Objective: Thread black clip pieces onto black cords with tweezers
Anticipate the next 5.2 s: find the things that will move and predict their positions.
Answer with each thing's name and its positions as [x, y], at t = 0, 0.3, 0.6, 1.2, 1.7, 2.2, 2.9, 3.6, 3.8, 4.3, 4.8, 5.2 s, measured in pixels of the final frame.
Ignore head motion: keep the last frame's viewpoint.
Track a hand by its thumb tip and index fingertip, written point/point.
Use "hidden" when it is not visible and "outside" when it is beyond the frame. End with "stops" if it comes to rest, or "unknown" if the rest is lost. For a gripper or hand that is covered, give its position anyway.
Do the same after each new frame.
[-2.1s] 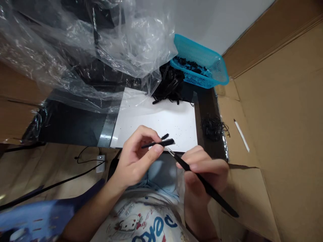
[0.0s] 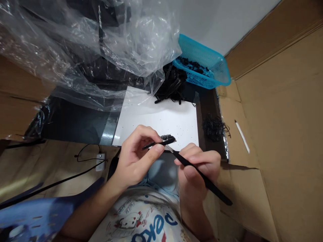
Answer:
black tweezers: [198, 173] [197, 174] [198, 174] [198, 174] [198, 176] [202, 173] [185, 150] [183, 153] [185, 155] [188, 149] [187, 148] [184, 149]
black cord with clip pieces: [161, 143] [161, 143] [162, 144] [162, 144] [163, 148] [164, 146] [155, 138] [155, 136] [155, 137] [155, 141] stops
left hand: [163, 146]/[160, 145] [164, 146]/[161, 145] [164, 147]/[160, 146] [165, 147]/[161, 146] [166, 152]/[163, 151] [167, 148]/[164, 148] [157, 137]/[155, 139] [149, 143]/[149, 144] [151, 141]/[150, 142] [151, 140]/[151, 149] [150, 142]/[147, 145] [151, 140]/[150, 146]
right hand: [186, 165]/[191, 164] [185, 167]/[190, 164] [186, 168]/[190, 164] [186, 167]/[191, 164] [189, 166]/[193, 168] [194, 163]/[199, 166] [162, 142]/[161, 142] [163, 138]/[163, 145] [164, 139]/[165, 147] [162, 142]/[166, 148] [161, 139]/[165, 146] [161, 138]/[165, 146]

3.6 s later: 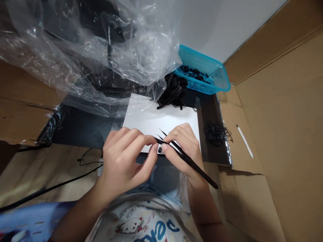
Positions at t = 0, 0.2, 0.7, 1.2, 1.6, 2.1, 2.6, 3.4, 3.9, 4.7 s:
black tweezers: [186, 158] [187, 160] [190, 154] [189, 153] [186, 153] [186, 147] [190, 139] [187, 138] [219, 155] [213, 156]
black cord with clip pieces: [158, 141] [159, 142] [159, 146] [158, 144] [159, 145] [159, 138] [166, 131] [164, 134] [159, 137] [155, 138]
left hand: [153, 148]/[153, 148] [155, 146]/[154, 147] [155, 145]/[154, 153] [154, 146]/[151, 149] [155, 145]/[154, 150] [149, 136]/[149, 146] [143, 131]/[144, 141] [162, 134]/[163, 136] [160, 138]/[161, 142] [156, 139]/[157, 142]
right hand: [166, 143]/[167, 149] [167, 144]/[168, 152] [165, 147]/[169, 153] [164, 143]/[168, 150] [164, 143]/[168, 151] [168, 138]/[170, 145] [173, 132]/[176, 139] [171, 133]/[171, 136] [209, 144]/[201, 137] [191, 146]/[197, 146]

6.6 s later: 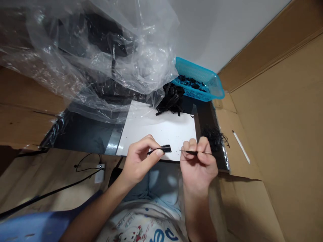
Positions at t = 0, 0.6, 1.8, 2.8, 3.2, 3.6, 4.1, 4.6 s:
black tweezers: [196, 153] [184, 160] [179, 149] [166, 151] [185, 165] [180, 170] [182, 169] [177, 153]
black cord with clip pieces: [160, 149] [147, 138] [151, 144] [149, 144] [145, 146] [146, 147] [147, 148] [152, 153]
left hand: [163, 150]/[161, 158] [143, 137]/[145, 142] [146, 148]/[154, 149] [149, 146]/[149, 151] [148, 145]/[146, 151] [148, 147]/[147, 152] [150, 149]/[148, 155] [157, 154]/[155, 161]
right hand: [196, 154]/[201, 154] [176, 151]/[176, 151] [167, 141]/[166, 137] [155, 145]/[154, 142] [168, 154]/[167, 154] [163, 159]/[162, 161] [165, 159]/[164, 160] [171, 152]/[173, 151]

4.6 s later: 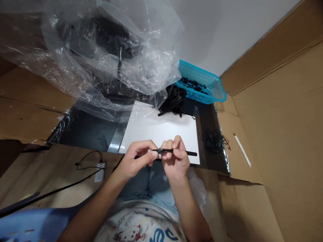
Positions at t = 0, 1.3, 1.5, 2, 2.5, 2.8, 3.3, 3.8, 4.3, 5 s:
black tweezers: [179, 152] [167, 142] [167, 145] [178, 147] [181, 167] [182, 167] [183, 151] [181, 148] [188, 169] [182, 155]
black cord with clip pieces: [154, 151] [144, 141] [148, 141] [150, 141] [150, 142] [151, 144] [154, 148] [156, 148] [152, 146] [159, 154]
left hand: [159, 153]/[156, 159] [144, 144]/[147, 145] [148, 144]/[148, 147] [150, 140]/[148, 148] [151, 143]/[151, 150] [152, 145]/[152, 151] [155, 148]/[153, 157] [157, 148]/[156, 157] [154, 148]/[156, 152] [159, 155]/[158, 164]
right hand: [172, 151]/[175, 150] [153, 141]/[155, 136] [154, 143]/[155, 137] [165, 141]/[166, 138] [164, 156]/[164, 157] [166, 157]/[166, 157] [171, 150]/[174, 149] [177, 148]/[179, 150] [171, 161]/[175, 160] [174, 154]/[177, 154]

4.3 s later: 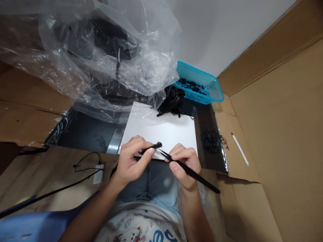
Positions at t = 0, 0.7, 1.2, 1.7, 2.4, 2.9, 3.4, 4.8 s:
black tweezers: [187, 169] [180, 156] [187, 177] [192, 171] [177, 157] [193, 171] [192, 173] [179, 155]
black cord with clip pieces: [151, 147] [158, 154] [154, 149] [155, 149] [156, 148] [154, 146] [155, 148] [149, 141]
left hand: [153, 149]/[155, 152] [158, 155]/[158, 164] [157, 151]/[157, 157] [158, 150]/[158, 156] [159, 145]/[158, 151] [158, 145]/[156, 149] [158, 148]/[156, 151] [151, 139]/[148, 146]
right hand: [170, 161]/[174, 160] [172, 155]/[176, 154] [172, 169]/[176, 167] [178, 161]/[183, 157] [163, 147]/[163, 143] [173, 157]/[174, 159] [171, 162]/[173, 162] [172, 148]/[173, 149]

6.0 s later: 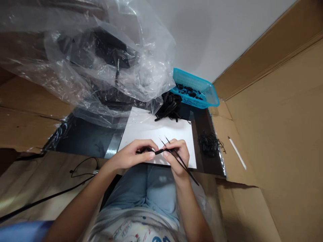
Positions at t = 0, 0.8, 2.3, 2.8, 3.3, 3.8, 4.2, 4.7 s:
black tweezers: [179, 160] [189, 178] [178, 162] [178, 166] [184, 173] [182, 172] [183, 172] [185, 162]
black cord with clip pieces: [156, 153] [155, 150] [148, 151] [149, 147] [153, 145] [153, 147] [152, 148] [156, 153]
left hand: [157, 154]/[157, 155] [155, 151]/[154, 156] [150, 150]/[150, 152] [152, 146]/[151, 149] [157, 144]/[156, 147] [157, 146]/[155, 150] [157, 147]/[155, 150] [159, 151]/[156, 155]
right hand: [165, 152]/[166, 149] [169, 164]/[170, 163] [170, 154]/[171, 155] [167, 155]/[169, 156] [169, 160]/[170, 161] [167, 159]/[168, 162] [167, 159]/[168, 160] [173, 157]/[178, 158]

